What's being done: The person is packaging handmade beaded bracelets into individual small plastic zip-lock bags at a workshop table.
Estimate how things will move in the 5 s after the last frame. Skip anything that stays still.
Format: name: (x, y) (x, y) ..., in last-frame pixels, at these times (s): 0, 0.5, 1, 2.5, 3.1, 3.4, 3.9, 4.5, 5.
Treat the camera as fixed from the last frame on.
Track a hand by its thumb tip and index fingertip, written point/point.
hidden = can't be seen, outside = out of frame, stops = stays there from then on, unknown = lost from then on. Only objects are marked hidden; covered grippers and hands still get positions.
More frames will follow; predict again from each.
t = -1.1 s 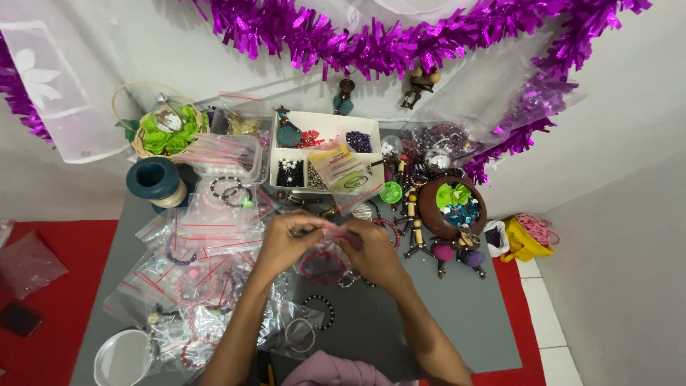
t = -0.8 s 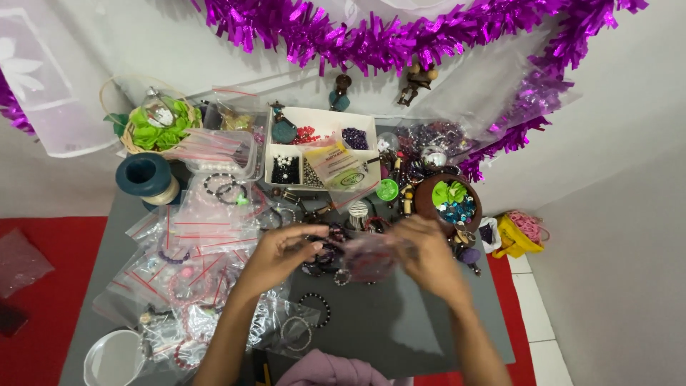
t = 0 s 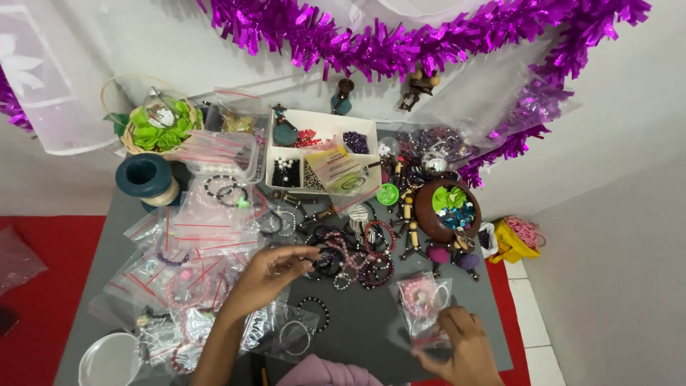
zip-lock bags with black and white bracelets: (218, 206) (218, 206) (218, 206) (199, 215) (322, 263) (315, 264) (318, 265) (315, 261) (314, 258)
left hand: (309, 265)/(319, 250) (306, 273)/(315, 259) (298, 273)/(307, 258) (205, 214)/(219, 200) (320, 257)/(319, 239) (308, 261)/(307, 242) (304, 298)/(283, 249) (297, 272)/(300, 252) (297, 275)/(303, 255)
right hand: (415, 350)/(435, 330) (395, 300)/(427, 271) (396, 284)/(423, 260) (386, 269)/(412, 239) (341, 259)/(331, 254) (325, 274)/(326, 251) (337, 262)/(335, 252) (326, 268)/(326, 247) (337, 270)/(346, 239)

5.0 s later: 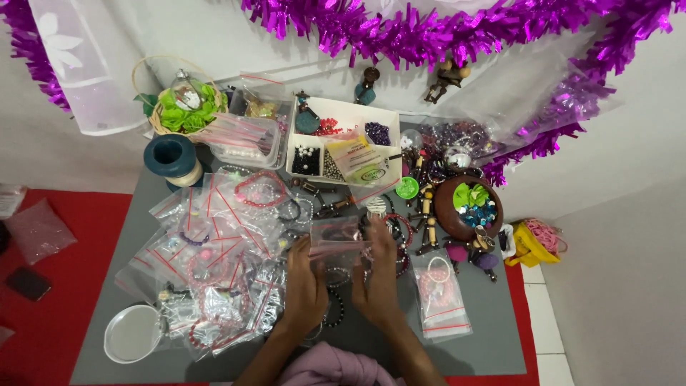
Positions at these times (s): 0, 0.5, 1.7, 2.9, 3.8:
zip-lock bags with black and white bracelets: (337, 244) (337, 254) (345, 242) (360, 266) (353, 281)
left hand: (319, 260)/(325, 241) (328, 261)/(328, 252) (321, 258)/(316, 235) (340, 266)/(324, 243) (344, 258)/(343, 249)
right hand: (359, 257)/(370, 227) (364, 235)/(351, 210) (370, 233)/(368, 229) (392, 245)/(386, 246) (416, 286)/(466, 251)

